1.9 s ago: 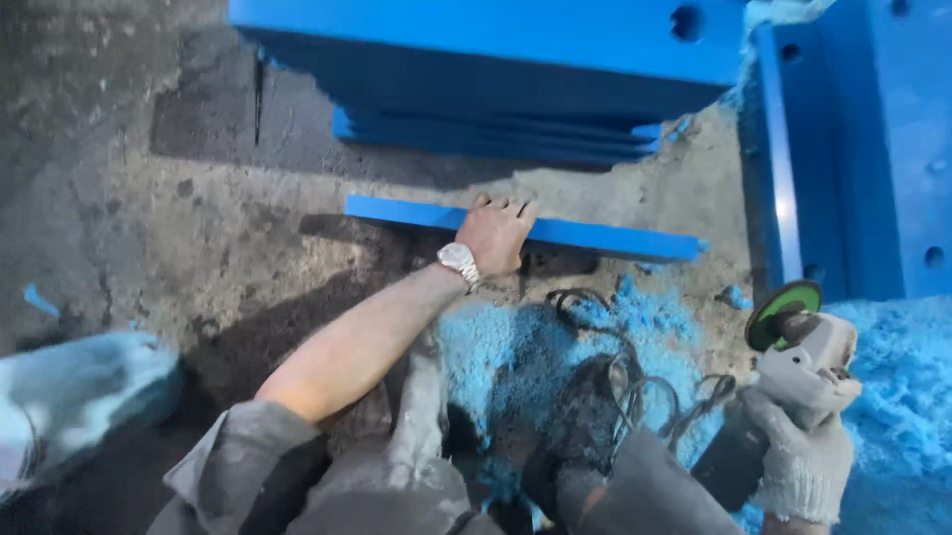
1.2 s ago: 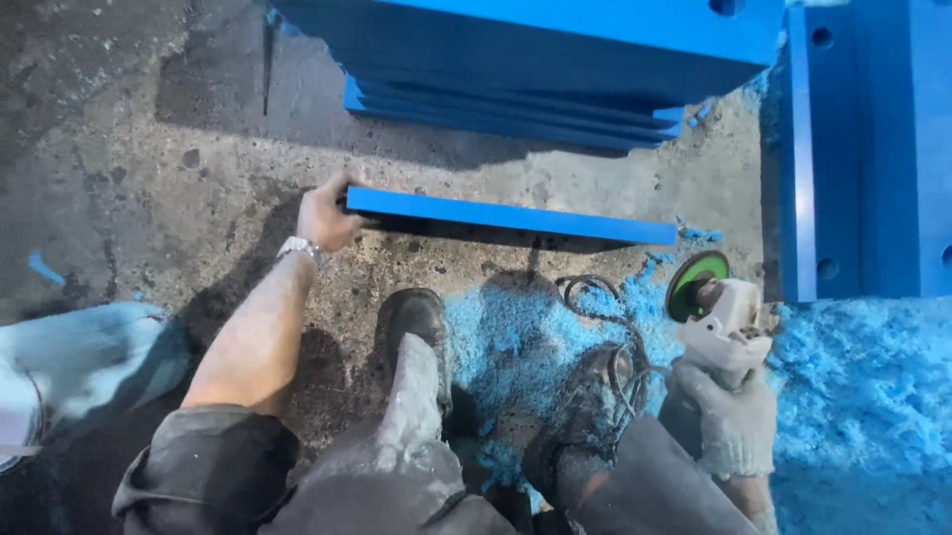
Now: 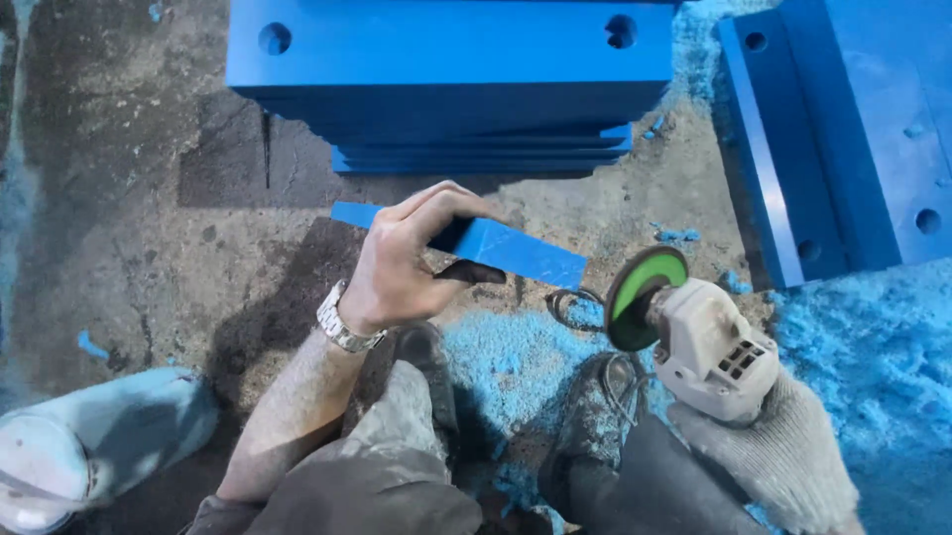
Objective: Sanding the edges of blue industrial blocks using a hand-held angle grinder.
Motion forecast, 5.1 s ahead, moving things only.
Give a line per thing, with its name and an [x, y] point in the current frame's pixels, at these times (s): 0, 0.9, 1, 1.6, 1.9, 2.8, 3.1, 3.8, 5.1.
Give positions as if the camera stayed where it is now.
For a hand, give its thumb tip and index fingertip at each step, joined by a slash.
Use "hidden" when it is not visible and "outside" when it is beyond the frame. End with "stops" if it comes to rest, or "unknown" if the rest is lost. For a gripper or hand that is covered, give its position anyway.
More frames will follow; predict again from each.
angle grinder with green disc: [702, 349] [673, 350] [656, 338] [648, 336] [704, 355] [735, 361] [769, 382] [740, 363] [826, 428]
blue block with two holes: [454, 238] [462, 261] [460, 257] [461, 253] [470, 253] [493, 248] [503, 229] [475, 40] [535, 27]
blue block with two holes: [768, 152] [768, 152] [768, 152] [768, 152] [768, 152] [768, 152] [768, 152] [768, 152] [703, 166]
left hand: [495, 272]/[495, 214] [521, 305]/[523, 248] [531, 311]/[531, 254] [525, 307]/[533, 254] [519, 301]/[518, 247] [487, 256]/[499, 228] [487, 234]/[497, 207] [538, 66]/[583, 43] [730, 311]/[755, 285]
right hand: [677, 427]/[708, 370] [666, 432]/[695, 359] [643, 429]/[664, 329] [630, 415]/[646, 343] [683, 429]/[713, 390] [708, 406]/[710, 392] [750, 414]/[752, 392] [712, 394]/[717, 381] [799, 455]/[785, 428]

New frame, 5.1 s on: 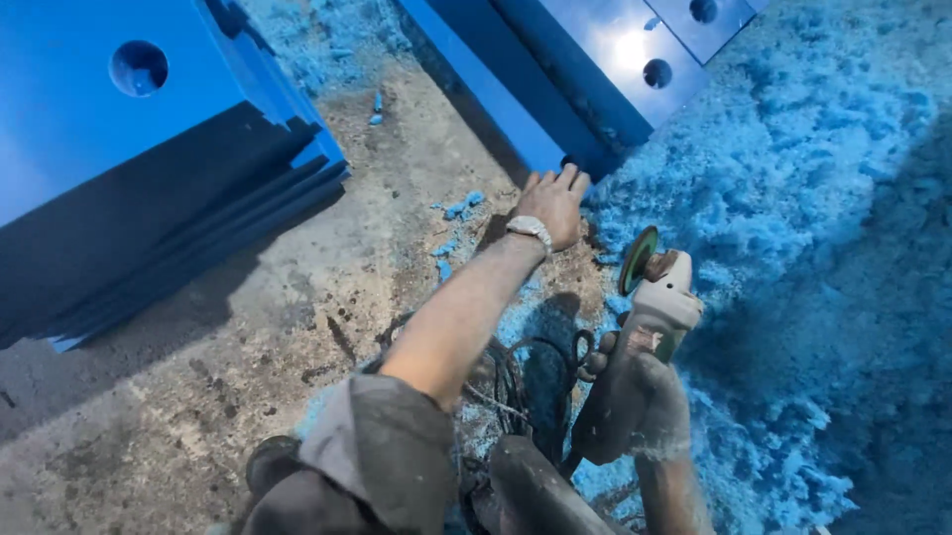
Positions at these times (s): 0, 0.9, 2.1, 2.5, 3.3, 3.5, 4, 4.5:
angle grinder with green disc: [647, 327] [547, 342] [493, 337] [492, 312] [468, 297] [469, 298] [484, 294] [327, 380]
blue block with two holes: [488, 77] [374, 264] [391, 288] [361, 323] [361, 320] [370, 316] [370, 316] [364, 294]
left hand: [574, 214]/[582, 176] [324, 374]/[292, 320] [303, 395]/[286, 367] [259, 416]/[243, 393] [272, 419]/[247, 390] [277, 415]/[256, 386] [275, 421]/[251, 390] [280, 417]/[249, 402]
right hand: [631, 370]/[618, 343] [539, 388]/[529, 358] [455, 396]/[493, 359] [464, 375]/[503, 338] [446, 352]/[479, 312] [439, 351]/[479, 314] [458, 351]/[497, 305] [320, 450]/[359, 359]

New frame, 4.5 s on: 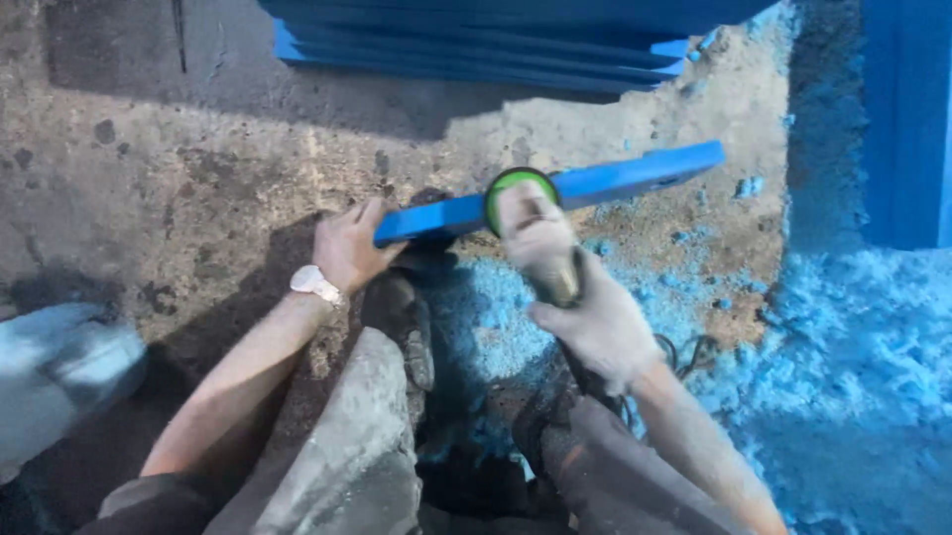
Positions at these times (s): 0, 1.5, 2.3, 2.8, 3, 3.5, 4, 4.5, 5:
angle grinder with green disc: [544, 253] [550, 255] [462, 247] [468, 257] [621, 260] [889, 290] [821, 335] [687, 329] [645, 325]
blue block with two holes: [553, 193] [564, 203] [587, 198] [588, 199] [571, 207] [560, 188] [528, 240] [479, 227] [458, 225]
left hand: [399, 245]/[387, 213] [401, 233]/[402, 211] [417, 235]/[413, 204] [417, 237]/[415, 199] [417, 230]/[414, 209] [406, 214]/[388, 182] [507, 236]/[559, 179] [501, 273]/[546, 207] [510, 273]/[552, 219]
right hand: [515, 311]/[569, 254] [507, 307]/[557, 277] [437, 313]/[488, 251] [452, 317]/[499, 259] [572, 320]/[607, 282] [838, 322]/[862, 291] [772, 388]/[785, 313] [672, 423]/[675, 341] [635, 425]/[623, 301]

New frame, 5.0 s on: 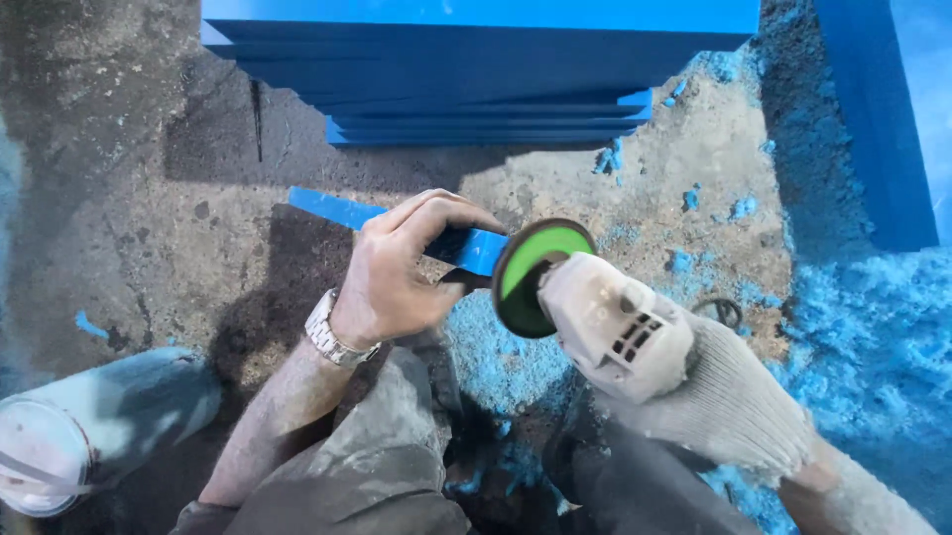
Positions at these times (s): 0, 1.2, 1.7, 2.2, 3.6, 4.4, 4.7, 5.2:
angle grinder with green disc: [607, 320] [607, 305] [635, 304] [675, 323] [758, 341] [745, 328] [716, 311] [753, 321]
blue block with two holes: [424, 235] [412, 239] [415, 247] [422, 246] [476, 221] [547, 269] stops
left hand: [474, 274]/[489, 222] [468, 289]/[491, 237] [503, 302]/[496, 251] [482, 295]/[463, 241] [609, 257]/[630, 224] [531, 275]/[538, 249] [522, 281]/[538, 245] [525, 278]/[532, 254]
right hand: [604, 408]/[589, 302] [650, 325]/[616, 265] [631, 394]/[637, 320] [663, 402]/[674, 321] [723, 343]/[734, 352] [725, 337]/[732, 339] [669, 311]/[703, 320] [704, 321]/[742, 336]

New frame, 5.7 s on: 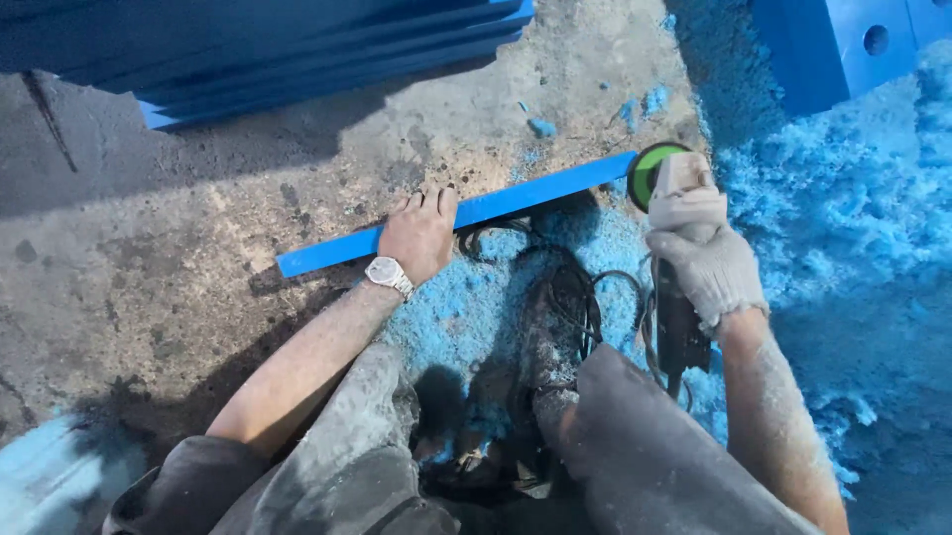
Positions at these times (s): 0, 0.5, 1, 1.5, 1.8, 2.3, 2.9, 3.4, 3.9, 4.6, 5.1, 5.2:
angle grinder with green disc: [683, 230] [641, 215] [588, 226] [520, 236] [579, 220] [545, 235] [575, 238] [476, 252] [527, 232] [419, 258] [468, 244] [408, 264]
left hand: [443, 228]/[443, 202] [443, 232]/[439, 202] [387, 258]/[385, 211] [321, 279]/[316, 254] [326, 275]/[320, 250] [323, 281]/[321, 254] [327, 280]/[320, 253] [325, 281]/[319, 257] [335, 281]/[325, 258] [336, 279]/[327, 256] [339, 277]/[328, 252] [344, 276]/[331, 249]
right hand: [639, 241]/[687, 244] [602, 237]/[645, 226] [552, 270]/[598, 251] [490, 284]/[535, 250] [542, 267]/[613, 231] [546, 285]/[571, 247] [563, 280]/[602, 262] [496, 250]/[506, 243] [516, 269]/[550, 234] [424, 286]/[460, 290] [450, 306]/[501, 240] [406, 310]/[445, 272]

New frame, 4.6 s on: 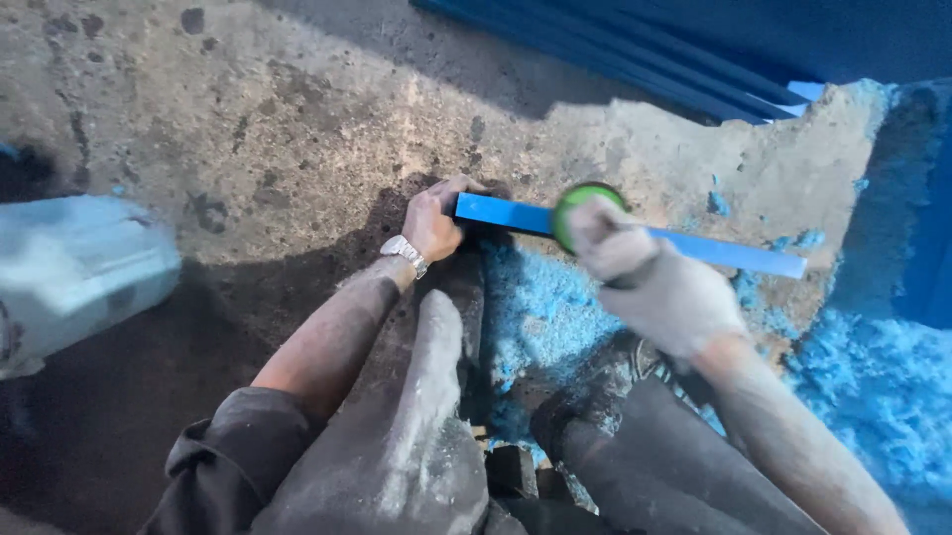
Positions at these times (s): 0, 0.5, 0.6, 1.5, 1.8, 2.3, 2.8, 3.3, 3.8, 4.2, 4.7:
angle grinder with green disc: [616, 253] [656, 264] [599, 251] [589, 240] [502, 226] [675, 274] [701, 290] [854, 377] [830, 364] [777, 340] [750, 332]
blue block with two holes: [631, 238] [624, 228] [627, 232] [631, 231] [630, 233] [611, 231] [607, 231] [636, 226] [747, 243] [619, 139] outside
left hand: [465, 214]/[478, 190] [467, 214]/[479, 187] [467, 215]/[479, 185] [470, 216]/[480, 185] [466, 217]/[468, 173] [465, 220]/[469, 192] [450, 214]/[472, 192] [473, 199]/[497, 169] [670, 240]/[794, 180] [582, 168]/[625, 114] outside
right hand: [607, 279]/[637, 300] [613, 307]/[679, 276] [576, 290]/[626, 277] [547, 288]/[607, 256] [483, 279]/[540, 239] [656, 305]/[686, 303] [702, 318]/[712, 329] [839, 382]/[836, 379] [793, 380]/[795, 371] [747, 358]/[742, 350] [722, 352]/[712, 353]

